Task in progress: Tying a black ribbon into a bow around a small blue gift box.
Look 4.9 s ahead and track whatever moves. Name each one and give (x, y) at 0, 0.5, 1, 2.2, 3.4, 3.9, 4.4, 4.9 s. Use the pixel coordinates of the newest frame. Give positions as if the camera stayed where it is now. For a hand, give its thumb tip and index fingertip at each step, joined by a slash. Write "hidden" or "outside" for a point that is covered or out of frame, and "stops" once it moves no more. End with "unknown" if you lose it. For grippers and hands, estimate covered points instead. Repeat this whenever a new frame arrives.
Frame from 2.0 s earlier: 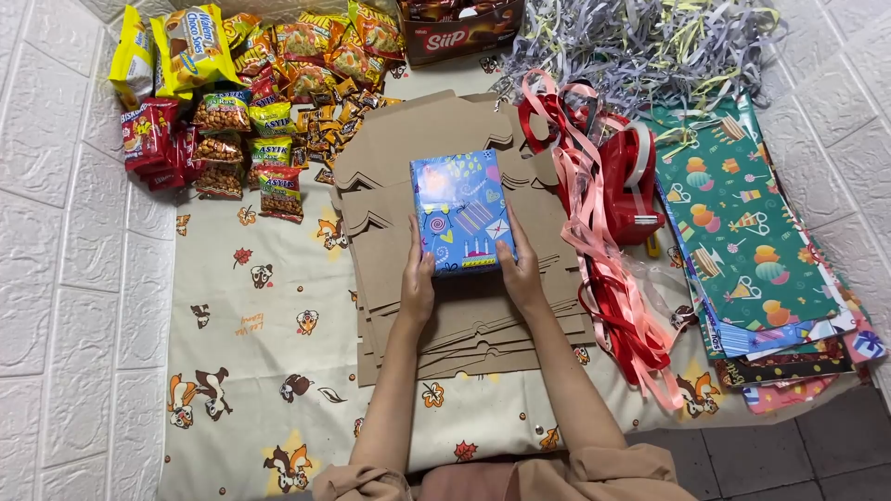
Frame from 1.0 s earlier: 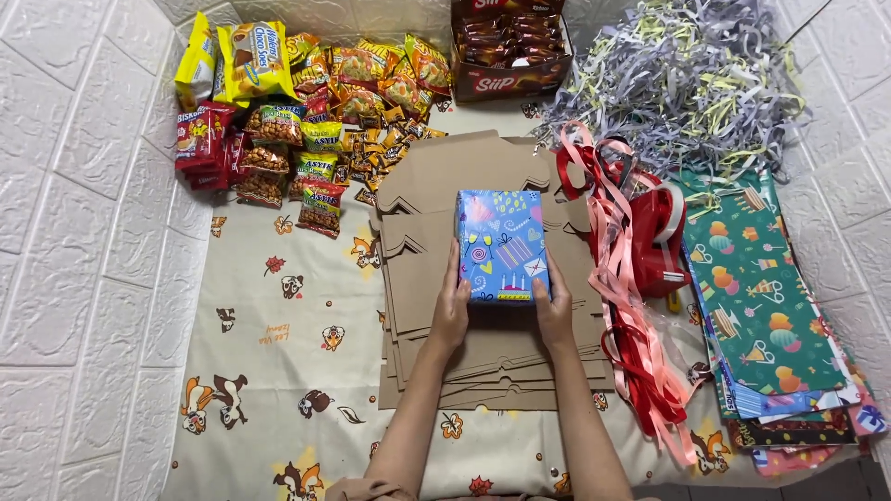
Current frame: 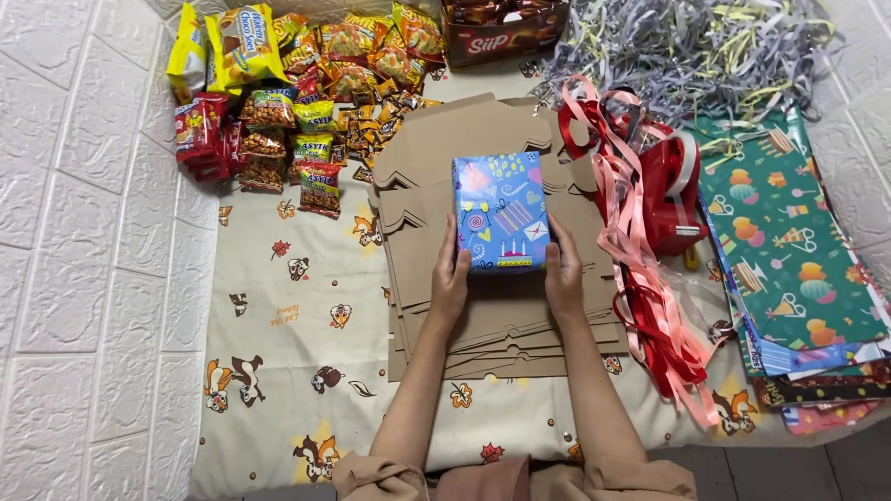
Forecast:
black ribbon: hidden hidden (634, 230) (639, 230) (555, 223) (558, 227) (528, 202) (512, 200)
left hand: (467, 250)/(453, 216) (470, 252)/(456, 219) (473, 251)/(460, 218) (477, 255)/(462, 223) (515, 251)/(512, 251) (423, 241)/(415, 241) (383, 221)/(382, 208) (383, 208)/(387, 196)
right hand: (552, 243)/(547, 214) (634, 256)/(627, 224) (630, 247)/(648, 240) (646, 246)/(652, 241) (647, 222)/(637, 223) (743, 201)/(743, 201) (705, 198)/(702, 184) (647, 194)/(650, 185)

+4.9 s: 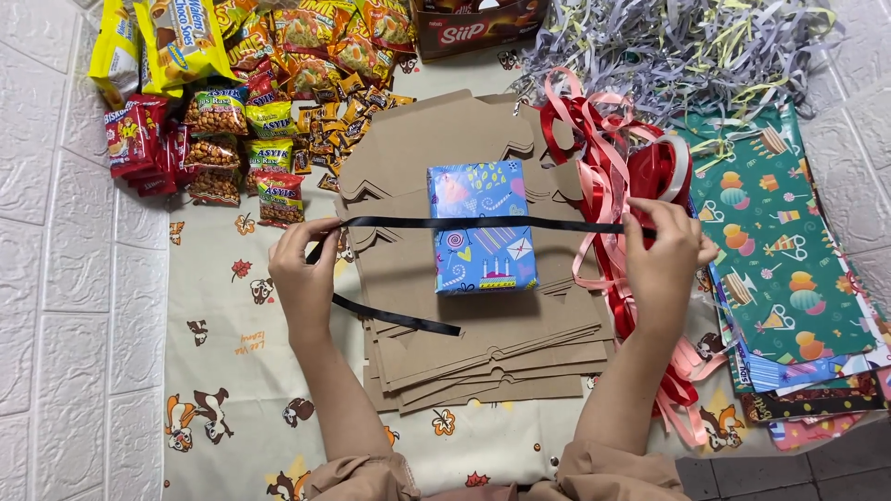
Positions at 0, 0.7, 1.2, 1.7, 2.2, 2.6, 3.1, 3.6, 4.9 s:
black ribbon: (480, 221) (472, 219) (475, 222) (474, 227) (472, 227) (489, 242) (497, 241) (498, 231) (445, 177)
left hand: (339, 233)/(341, 222) (351, 244)/(366, 218) (422, 234)/(414, 195) (429, 239)/(432, 232) (422, 244)/(424, 249) (388, 247)/(388, 247) (324, 261)/(323, 265) (336, 242)/(335, 246) (388, 216)/(397, 220)
right hand: (625, 211)/(628, 201) (504, 266)/(492, 230) (511, 262)/(500, 233) (508, 236)/(499, 219) (523, 225)/(509, 216) (608, 232)/(599, 239) (700, 208)/(697, 216) (703, 211)/(711, 194) (464, 190)/(473, 168)

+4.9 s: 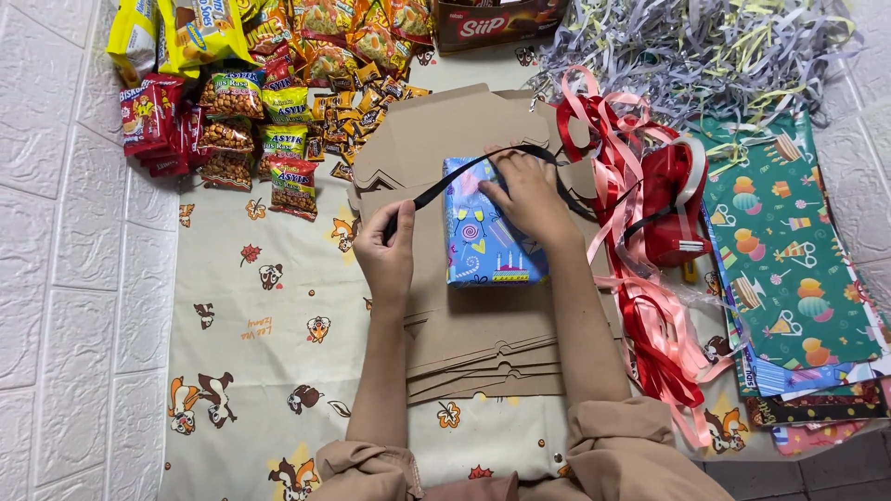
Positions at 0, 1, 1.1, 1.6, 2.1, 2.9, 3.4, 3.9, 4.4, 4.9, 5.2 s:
small blue gift box: (496, 220) (499, 379) (499, 379) (499, 379) (499, 379) (501, 392) (501, 241) (503, 230) stops
black ribbon: (466, 167) (468, 226) (472, 218) (491, 206) (483, 215) (483, 215) (483, 215) (441, 224) (431, 223) (446, 222) (442, 198)
left hand: (409, 204)/(418, 208) (422, 220)/(427, 224) (394, 214)/(398, 220) (380, 216)/(379, 220) (402, 216)/(399, 203) (476, 390)/(442, 335) (474, 235)/(435, 197) (432, 211)/(436, 196) (400, 226)/(396, 225) (407, 210)/(414, 209) (475, 201)/(479, 195)
right hand: (483, 182)/(491, 161) (513, 226)/(509, 232) (547, 213)/(544, 214) (598, 198)/(599, 195) (608, 207)/(602, 203) (536, 404)/(552, 353) (532, 239)/(555, 188) (557, 217)/(556, 199) (570, 227)/(577, 228) (651, 206)/(649, 197) (642, 219)/(635, 217)

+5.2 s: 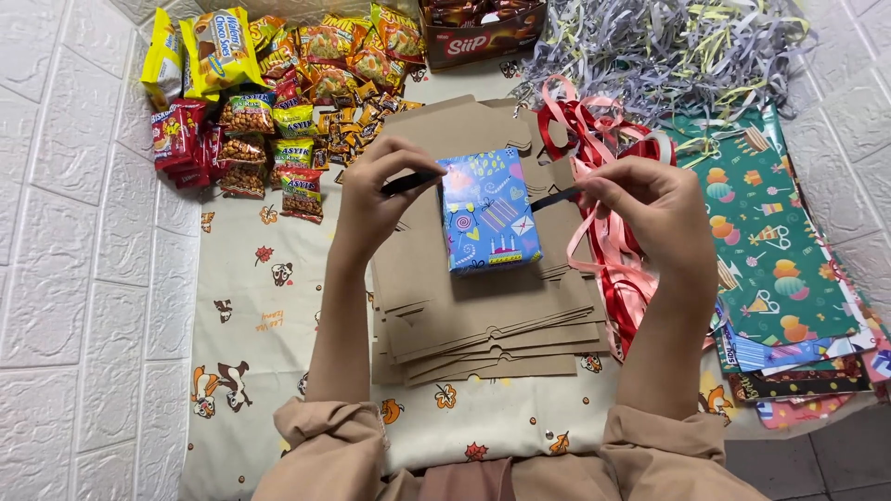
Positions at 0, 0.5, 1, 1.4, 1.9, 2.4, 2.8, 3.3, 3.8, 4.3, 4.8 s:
black ribbon: (418, 181) (464, 168) (491, 182) (491, 155) (473, 147) (497, 146) (497, 154) (488, 160) (495, 167) (487, 177) (486, 176)
left hand: (443, 177)/(444, 169) (487, 160)/(493, 142) (451, 167)/(465, 117) (499, 172)/(495, 178) (478, 148)/(497, 150) (489, 149)/(496, 125) (502, 189)/(495, 160) (497, 164)/(468, 125) (516, 200)/(496, 146) (473, 143)/(489, 174) (466, 152)/(474, 189)
right hand: (589, 183)/(583, 182) (496, 186)/(494, 181) (493, 173)/(485, 168) (485, 164)/(476, 153) (512, 145)/(504, 122) (499, 160)/(497, 161) (491, 150)/(491, 143) (477, 163)/(485, 154) (484, 153)/(492, 154) (518, 149)/(501, 131) (490, 191)/(487, 171)

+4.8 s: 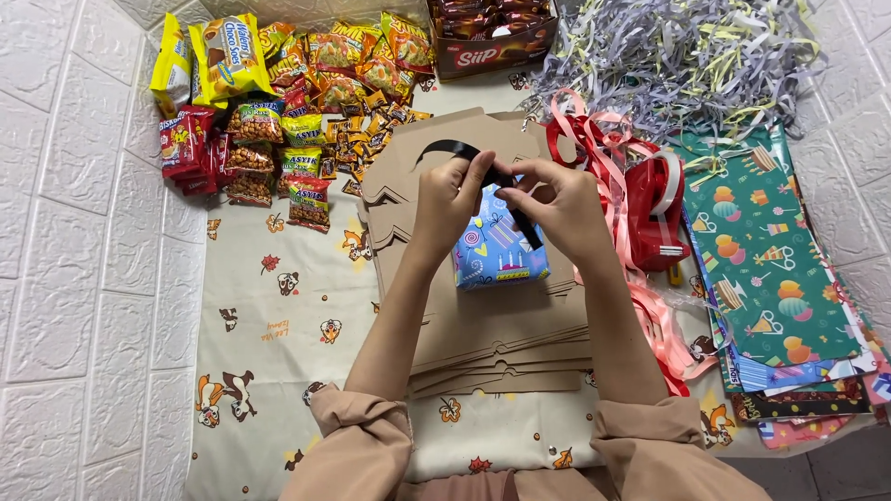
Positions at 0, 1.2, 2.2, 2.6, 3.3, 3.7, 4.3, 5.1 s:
small blue gift box: (498, 231) (475, 256) (469, 255) (474, 253) (483, 254) (492, 253) stops
black ribbon: (501, 177) (488, 213) (466, 242) (471, 243) (481, 245) (489, 248) stops
left hand: (487, 154)/(492, 190) (449, 203)/(481, 177) (414, 229)/(412, 213) (433, 240)/(443, 235) (476, 266)/(476, 261) (491, 273)/(492, 274) (479, 278)/(476, 261) (474, 263)/(470, 262)
right hand: (507, 193)/(505, 172) (533, 208)/(525, 190) (522, 217)/(507, 217) (500, 229)/(505, 229) (491, 227)/(498, 227) stops

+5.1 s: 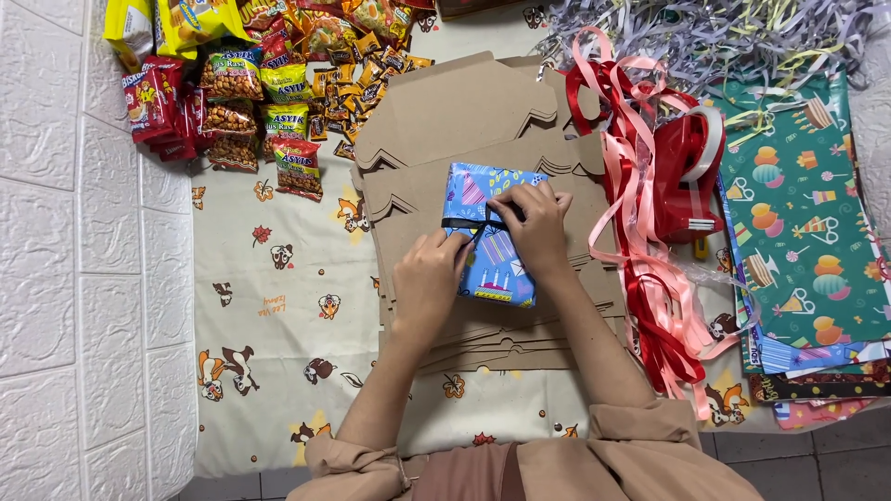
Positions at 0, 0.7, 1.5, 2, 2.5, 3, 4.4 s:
left hand: (469, 245)/(464, 243) (481, 266)/(482, 265) (487, 204)/(496, 203) (471, 200)/(483, 202) (476, 201)/(486, 205) (473, 203)/(481, 198) (467, 205)/(475, 204)
right hand: (489, 201)/(495, 204) (488, 201)/(495, 204) (489, 202)/(495, 205) (492, 194)/(502, 196) (503, 187)/(510, 202) (483, 234)/(485, 235) (479, 217)/(477, 218)

